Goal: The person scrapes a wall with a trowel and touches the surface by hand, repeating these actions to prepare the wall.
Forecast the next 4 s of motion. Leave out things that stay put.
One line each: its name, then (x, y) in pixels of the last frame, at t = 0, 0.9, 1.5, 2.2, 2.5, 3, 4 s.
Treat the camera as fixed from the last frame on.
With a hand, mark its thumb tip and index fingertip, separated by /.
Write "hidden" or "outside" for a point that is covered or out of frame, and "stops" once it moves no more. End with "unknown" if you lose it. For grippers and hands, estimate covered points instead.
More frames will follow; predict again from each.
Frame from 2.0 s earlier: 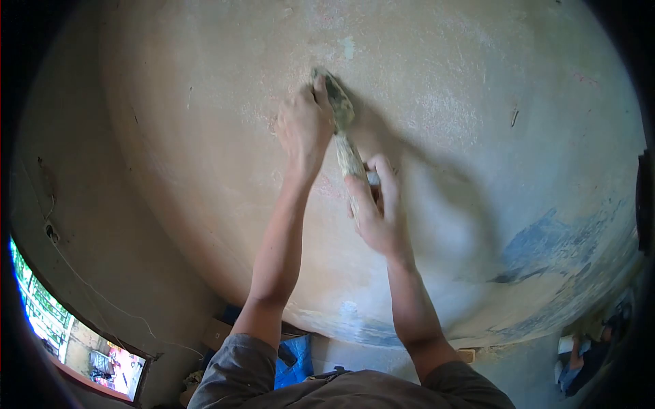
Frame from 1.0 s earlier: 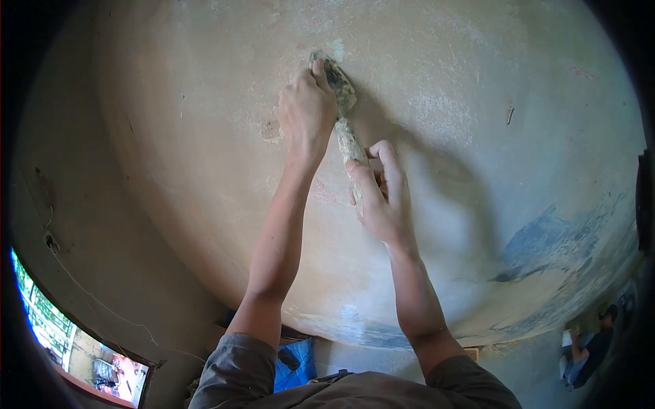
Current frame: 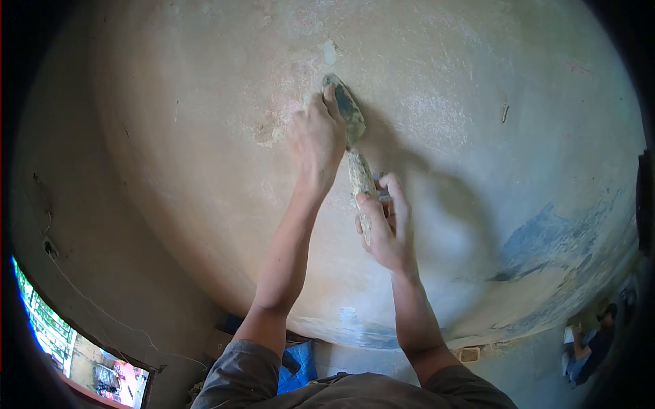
plaster-caked pointed trowel: (352, 143) (353, 77) (355, 120) (356, 134) (370, 82) (363, 108) (375, 67)
left hand: (329, 89)/(325, 111) (329, 26)/(321, 46) (328, 63)/(323, 85) (328, 76)/(324, 100) (341, 23)/(333, 44) (335, 46)/(331, 70) (344, 10)/(333, 31)
right hand: (361, 194)/(367, 195) (367, 119)/(377, 128) (372, 162)/(373, 169) (376, 177)/(376, 179) (390, 124)/(394, 133) (379, 151)/(382, 154) (398, 108)/(399, 114)

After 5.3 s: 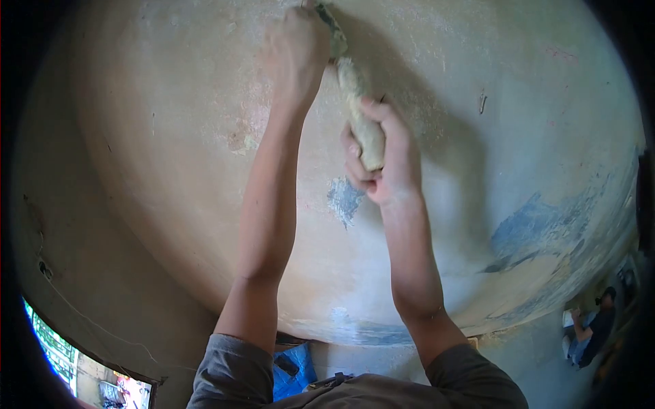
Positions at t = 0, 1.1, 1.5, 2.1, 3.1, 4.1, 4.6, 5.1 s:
plaster-caked pointed trowel: (342, 61) (333, 135) (347, 58) (339, 106) (354, 102) (444, 338) (454, 333) (464, 330)
left hand: (308, 8)/(301, 27) (306, 68)/(305, 90) outside/(307, 20) (309, 41)/(301, 59) (323, 38)/(321, 58) (402, 340)/(393, 341) (447, 330)/(437, 337) (452, 321)/(444, 332)
right hand: (365, 100)/(365, 108) (356, 176)/(358, 182) (373, 98)/(372, 106) (363, 145)/(360, 151) (367, 147)/(369, 148) (445, 358)/(448, 357) (462, 355)/(462, 356) (477, 348)/(476, 348)

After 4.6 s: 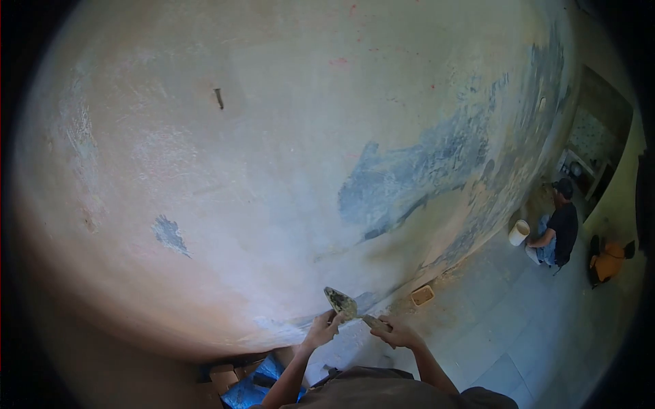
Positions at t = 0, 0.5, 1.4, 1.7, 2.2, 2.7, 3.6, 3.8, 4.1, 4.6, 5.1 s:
plaster-caked pointed trowel: (354, 313) (363, 307) (378, 286) (382, 252) (372, 211) (367, 215) (366, 211) stops
left hand: (343, 313)/(340, 321) (343, 303)/(344, 315) (355, 283)/(354, 290) (342, 255)/(333, 250) (328, 173)/(300, 146) (342, 183)/(305, 150) (357, 213)/(311, 163) unknown
right hand: (371, 333)/(377, 331) (387, 321)/(389, 319) (405, 308)/(398, 299) (407, 280)/(403, 270) (395, 249)/(389, 238) (389, 253)/(387, 241) (386, 252)/(384, 241) stops

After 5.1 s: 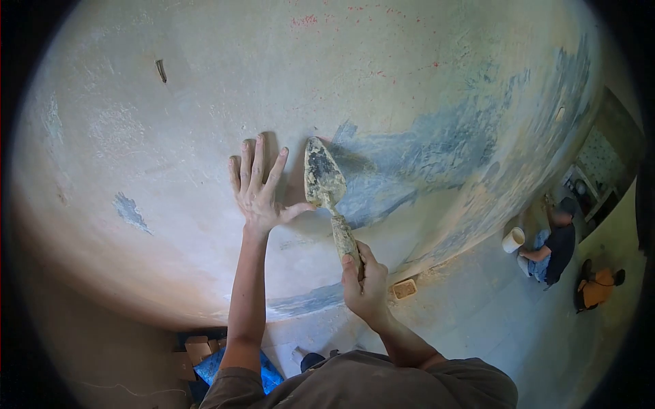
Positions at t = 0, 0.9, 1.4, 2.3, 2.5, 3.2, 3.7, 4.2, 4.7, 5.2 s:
plaster-caked pointed trowel: (331, 206) (328, 195) (328, 199) (327, 188) (331, 200) (344, 199) (351, 197) (353, 195) (349, 194) (345, 195)
left hand: (317, 202)/(282, 147) (316, 193)/(272, 144) (313, 198)/(275, 148) (313, 193)/(272, 148) (315, 198)/(275, 148) (321, 197)/(262, 141) (327, 197)/(259, 140) unknown
right hand: (343, 259)/(346, 242) (336, 252)/(344, 233) (338, 254)/(344, 236) (337, 248)/(346, 228) (345, 257)/(353, 237) (359, 255)/(368, 232) (368, 253)/(376, 228) (367, 251)/(379, 225) (368, 248)/(373, 225) (361, 247)/(366, 226)

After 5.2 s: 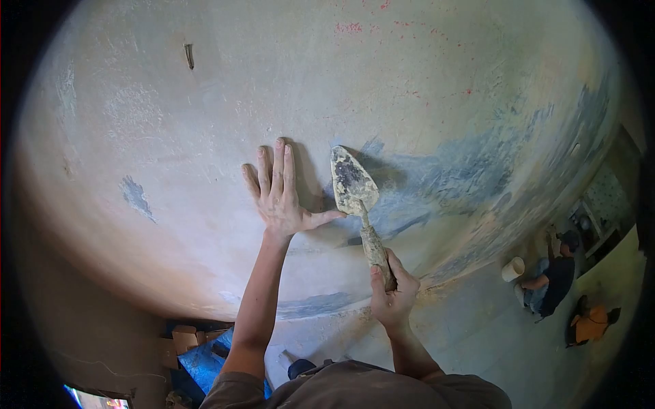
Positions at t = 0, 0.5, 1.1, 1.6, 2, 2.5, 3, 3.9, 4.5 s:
plaster-caked pointed trowel: (363, 213) (358, 207) (356, 207) (359, 215) (360, 217) (354, 203) (356, 212) (352, 210) (351, 208)
right hand: (373, 267)/(381, 247) (369, 266)/(377, 246) (365, 267)/(372, 248) (368, 271)/(372, 255) (366, 271)/(372, 253) (362, 259)/(367, 243) (362, 267)/(368, 252) (360, 264)/(362, 252) (358, 263)/(361, 251)

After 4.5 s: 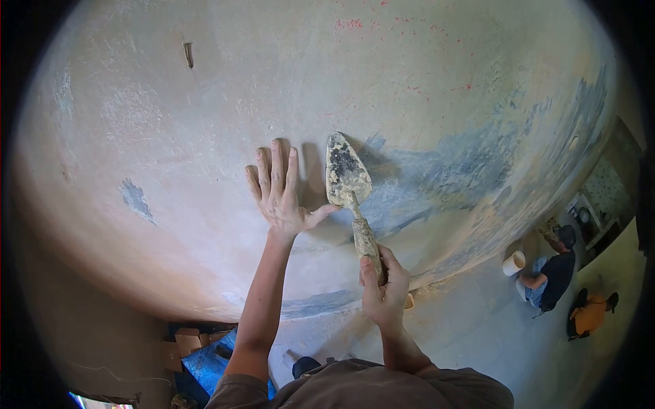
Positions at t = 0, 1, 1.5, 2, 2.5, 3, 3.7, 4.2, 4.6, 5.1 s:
plaster-caked pointed trowel: (354, 204) (391, 265) (411, 296) (403, 258) (426, 325) (429, 315) (403, 276) (381, 216) (404, 233) (402, 200)
left hand: (341, 203)/(290, 148) (309, 165)/(284, 136) (361, 148)/(338, 118) (338, 118)/(332, 89) (439, 297)/(441, 296) (447, 282)/(444, 287) (390, 238)/(385, 238) (330, 84)/(319, 52) (394, 154)/(411, 91) (318, 165)/(361, 83)
right hand: (363, 260)/(365, 248) (392, 304)/(395, 295) (398, 318)/(401, 316) (401, 291)/(401, 284) (396, 357)/(400, 355) (409, 344)/(412, 345) (404, 314)/(408, 300) (384, 262)/(394, 243) (410, 280)/(423, 257) (421, 249)/(428, 215)

